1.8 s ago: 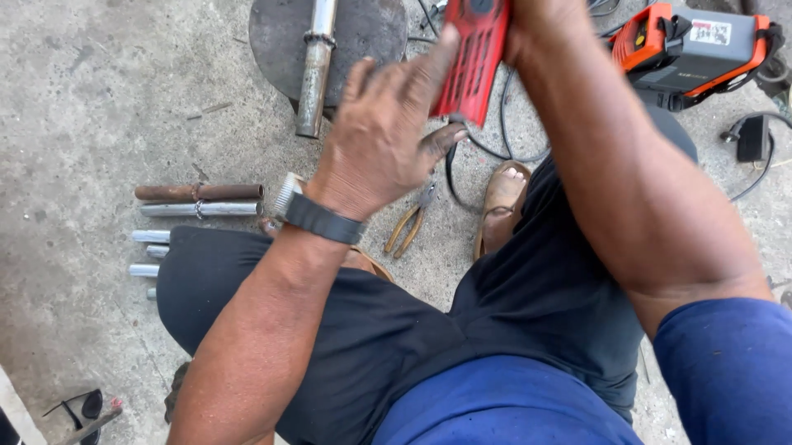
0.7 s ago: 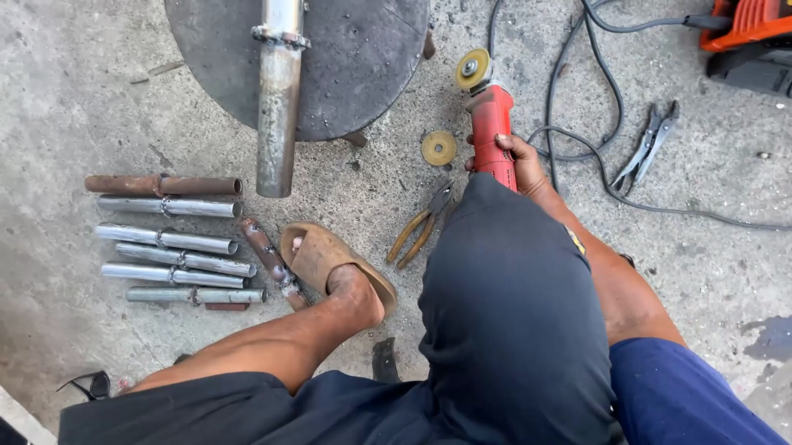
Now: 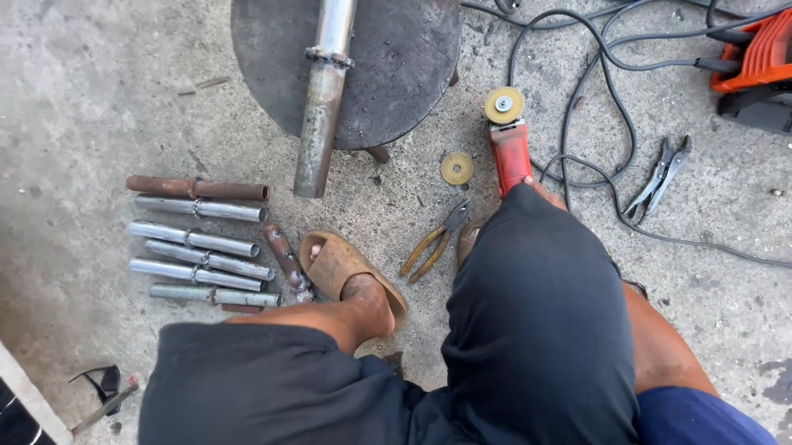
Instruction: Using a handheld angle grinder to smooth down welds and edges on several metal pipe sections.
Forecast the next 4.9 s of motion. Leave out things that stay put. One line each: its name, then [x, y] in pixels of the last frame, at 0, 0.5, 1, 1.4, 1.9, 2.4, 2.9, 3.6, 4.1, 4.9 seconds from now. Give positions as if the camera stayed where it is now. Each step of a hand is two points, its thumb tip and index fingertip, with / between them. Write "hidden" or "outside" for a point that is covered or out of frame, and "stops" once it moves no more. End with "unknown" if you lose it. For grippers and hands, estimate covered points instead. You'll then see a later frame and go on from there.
red angle grinder: [509, 148] [518, 182] stops
right hand: [521, 197]/[507, 197] [603, 286]/[593, 289] [637, 428]/[647, 378] [645, 436]/[621, 422] outside/[659, 433] outside outside outside/[626, 440] [624, 431]/[717, 388] [675, 417]/[753, 375]

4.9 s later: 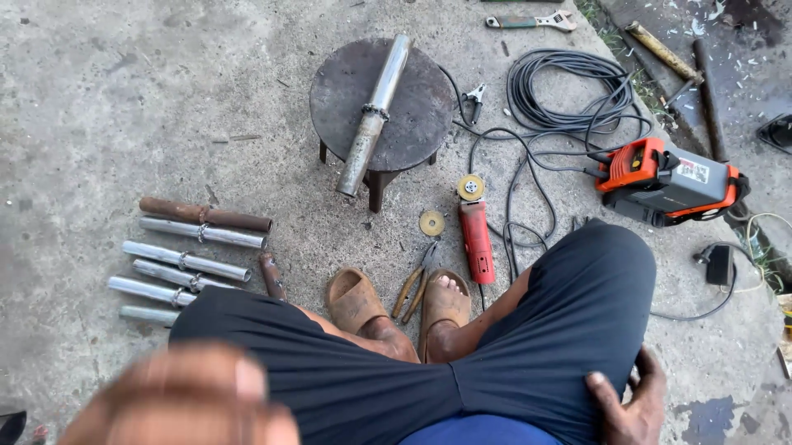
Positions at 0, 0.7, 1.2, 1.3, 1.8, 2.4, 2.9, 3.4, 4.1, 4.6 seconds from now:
large welded steel pipe: [375, 112] [375, 112] [375, 112] [375, 112] [375, 112] [371, 119] [370, 119] [371, 117] [371, 118] [364, 127]
right hand: [600, 376]/[644, 343] [604, 351]/[630, 325] [591, 373]/[632, 340] [578, 395]/[620, 355] [568, 382]/[601, 358] [561, 388]/[592, 363] [559, 389]/[590, 363] [561, 389]/[590, 363] stops

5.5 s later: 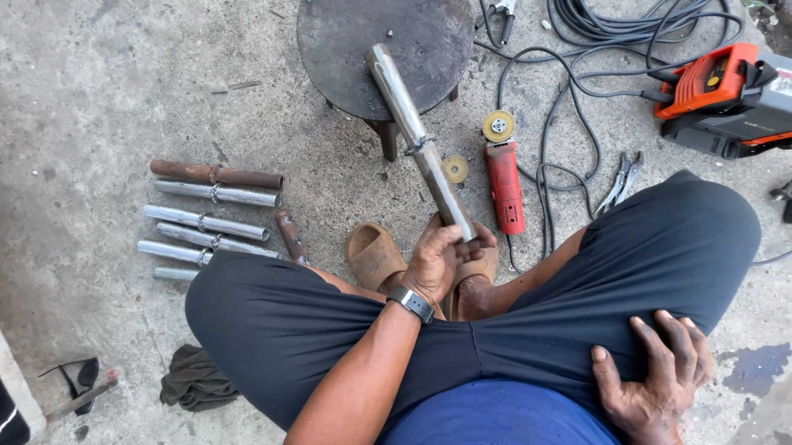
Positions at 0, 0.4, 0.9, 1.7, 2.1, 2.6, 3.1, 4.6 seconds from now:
large welded steel pipe: [420, 145] [410, 152] [412, 171] [408, 179] [400, 183] [406, 184] [403, 186] [410, 190]
left hand: [461, 230]/[467, 219] [444, 210]/[438, 208] [445, 218]/[436, 214] [435, 208]/[416, 210] [416, 208]/[413, 204] [422, 211]/[411, 207] [415, 211]/[405, 205] [419, 208]/[429, 202]
right hand: [601, 346]/[637, 323] [597, 347]/[633, 323] [597, 345]/[633, 323] [597, 344]/[633, 320] [591, 346]/[624, 322] [579, 348]/[607, 321] [581, 347]/[611, 322] [598, 343]/[629, 321]

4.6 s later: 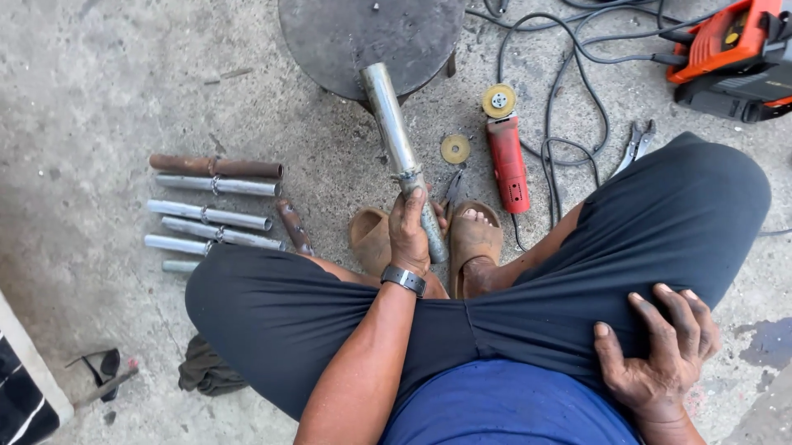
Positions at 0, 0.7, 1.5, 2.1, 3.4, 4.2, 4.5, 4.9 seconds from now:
large welded steel pipe: [407, 173] [408, 177] [432, 214] [447, 228] [471, 287] [446, 286] [432, 264] [416, 257]
left hand: [417, 191]/[429, 184] [438, 200]/[413, 188] [443, 211]/[417, 198] [455, 216]/[431, 207] [444, 233]/[431, 251] [405, 234]/[418, 238] [449, 242]/[415, 230] [429, 241]/[408, 228]
right hand: [604, 323]/[637, 300] [606, 322]/[638, 298] [609, 322]/[641, 300] [610, 322]/[641, 299] [616, 329]/[649, 306] [620, 332]/[653, 311] [613, 330]/[646, 307] [612, 329]/[644, 305]

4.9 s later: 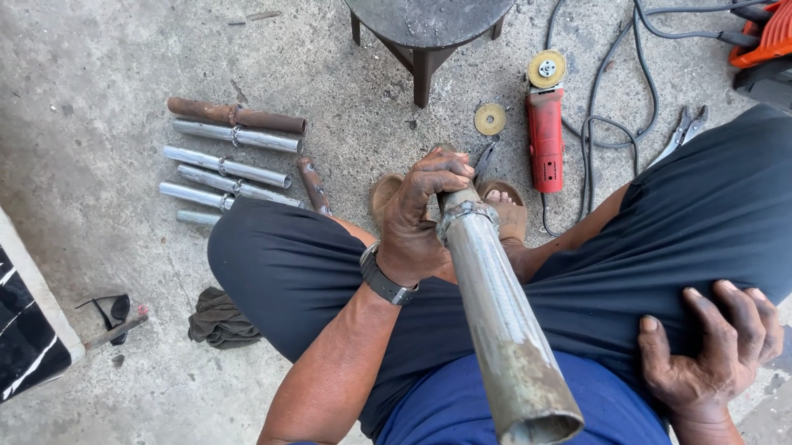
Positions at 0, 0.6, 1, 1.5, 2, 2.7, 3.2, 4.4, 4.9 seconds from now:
large welded steel pipe: [467, 222] [459, 198] [463, 183] [427, 158] [453, 108] [447, 36] [449, 105] [440, 109] [454, 107]
left hand: [481, 207]/[463, 190] [486, 216]/[458, 174] [486, 213]/[454, 182] [450, 172]/[434, 172] [471, 138]/[444, 99] [447, 108]/outside [439, 150]/[415, 104] [402, 141]/[387, 101] [420, 132]/[401, 98]
right hand: [651, 318]/[690, 297] [660, 316]/[698, 298] [660, 317]/[700, 298] [646, 315]/[689, 294] [630, 321]/[658, 292] [750, 163]/outside [589, 71]/[566, 76] [558, 119]/[556, 111] [564, 118]/[562, 105]

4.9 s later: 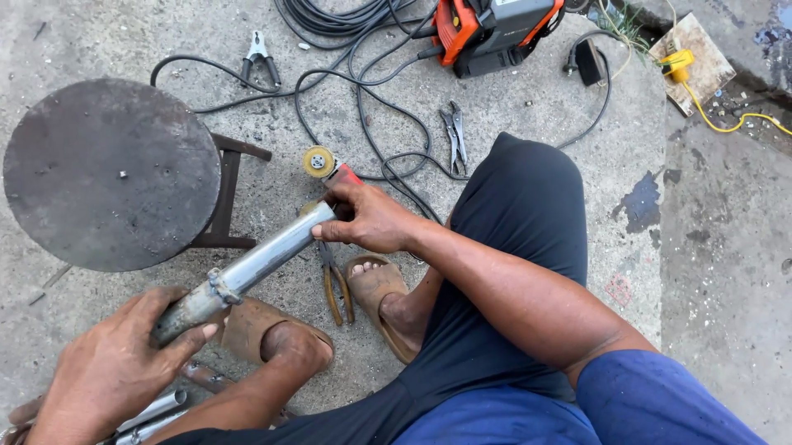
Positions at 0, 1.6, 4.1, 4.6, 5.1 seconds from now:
large welded steel pipe: [224, 288] [221, 246] [263, 294] [189, 309] [177, 297]
left hand: [211, 328]/[183, 304] [221, 290]/[210, 280] [245, 295]/[251, 300] [176, 348]/[174, 321] [202, 343]/[194, 339]
right hand: [313, 234]/[314, 216] [365, 170]/[361, 155] unknown

